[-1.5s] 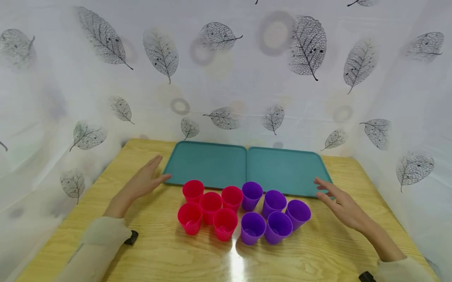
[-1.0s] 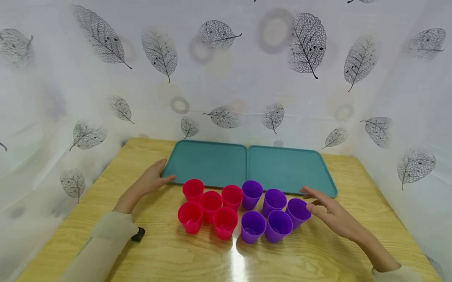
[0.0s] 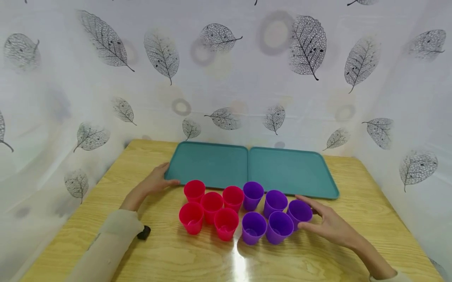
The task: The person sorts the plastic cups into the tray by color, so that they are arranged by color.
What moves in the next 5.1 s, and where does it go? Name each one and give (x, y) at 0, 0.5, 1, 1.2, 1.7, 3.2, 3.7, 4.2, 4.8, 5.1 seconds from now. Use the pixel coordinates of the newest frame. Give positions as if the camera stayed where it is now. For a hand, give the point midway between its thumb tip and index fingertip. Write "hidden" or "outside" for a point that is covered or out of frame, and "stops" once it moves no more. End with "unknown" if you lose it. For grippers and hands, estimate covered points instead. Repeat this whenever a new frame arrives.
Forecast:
purple plastic cup: (299, 213) (310, 211) (308, 176) (295, 165) (274, 141) (247, 145) (245, 148) (240, 153) stops
right hand: (297, 210) (309, 207) (309, 173) (295, 160) (276, 136) (246, 141) (243, 145) (243, 147) (262, 142) (272, 148)

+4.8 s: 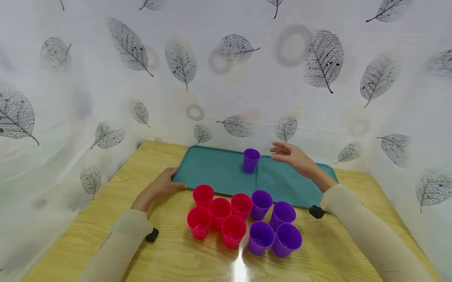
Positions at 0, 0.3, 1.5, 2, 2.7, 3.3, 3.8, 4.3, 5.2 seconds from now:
purple plastic cup: (283, 213) (283, 213) (283, 213) (283, 213) (283, 213) (283, 214) (284, 214) (297, 207) (285, 168)
right hand: (273, 150) (283, 157) (306, 208) (304, 216) (290, 214) (286, 213) (286, 213) (300, 204) (287, 163)

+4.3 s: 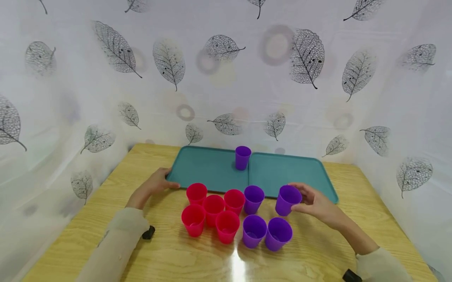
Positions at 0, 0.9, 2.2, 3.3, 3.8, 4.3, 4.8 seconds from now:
purple plastic cup: (287, 200) (274, 163) (238, 159) (240, 174) stops
right hand: (290, 197) (276, 158) (239, 154) (240, 170) (246, 170) (276, 174) (287, 200)

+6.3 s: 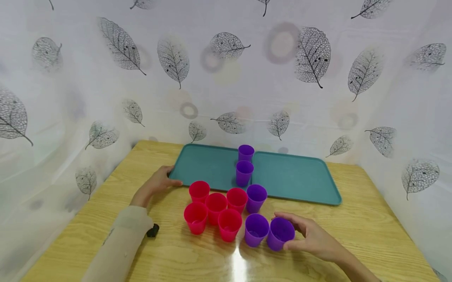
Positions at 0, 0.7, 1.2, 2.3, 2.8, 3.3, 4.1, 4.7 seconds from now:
purple plastic cup: (280, 233) (282, 233) (293, 213) (282, 161) (272, 150) (252, 136) (229, 143) (223, 152)
right hand: (280, 230) (282, 231) (293, 210) (281, 157) (271, 143) (251, 128) (226, 137) (221, 147)

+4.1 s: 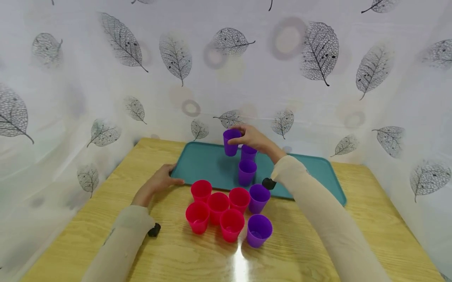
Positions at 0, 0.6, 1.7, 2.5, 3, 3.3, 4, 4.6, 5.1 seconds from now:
purple plastic cup: (232, 143) (226, 152) (226, 160) stops
right hand: (229, 136) (224, 145) (228, 144) (260, 152) (272, 183) (274, 199) (266, 224) (260, 229) (260, 230)

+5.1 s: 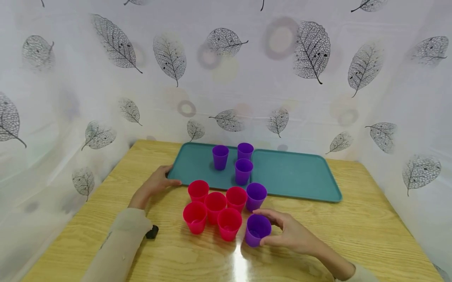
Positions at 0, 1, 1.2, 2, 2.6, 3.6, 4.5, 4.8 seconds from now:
purple plastic cup: (258, 230) (288, 188) (284, 169) (231, 144) (205, 161) (201, 168) stops
right hand: (256, 228) (291, 184) (286, 165) (229, 138) (202, 156) (198, 164) (208, 153) (224, 148)

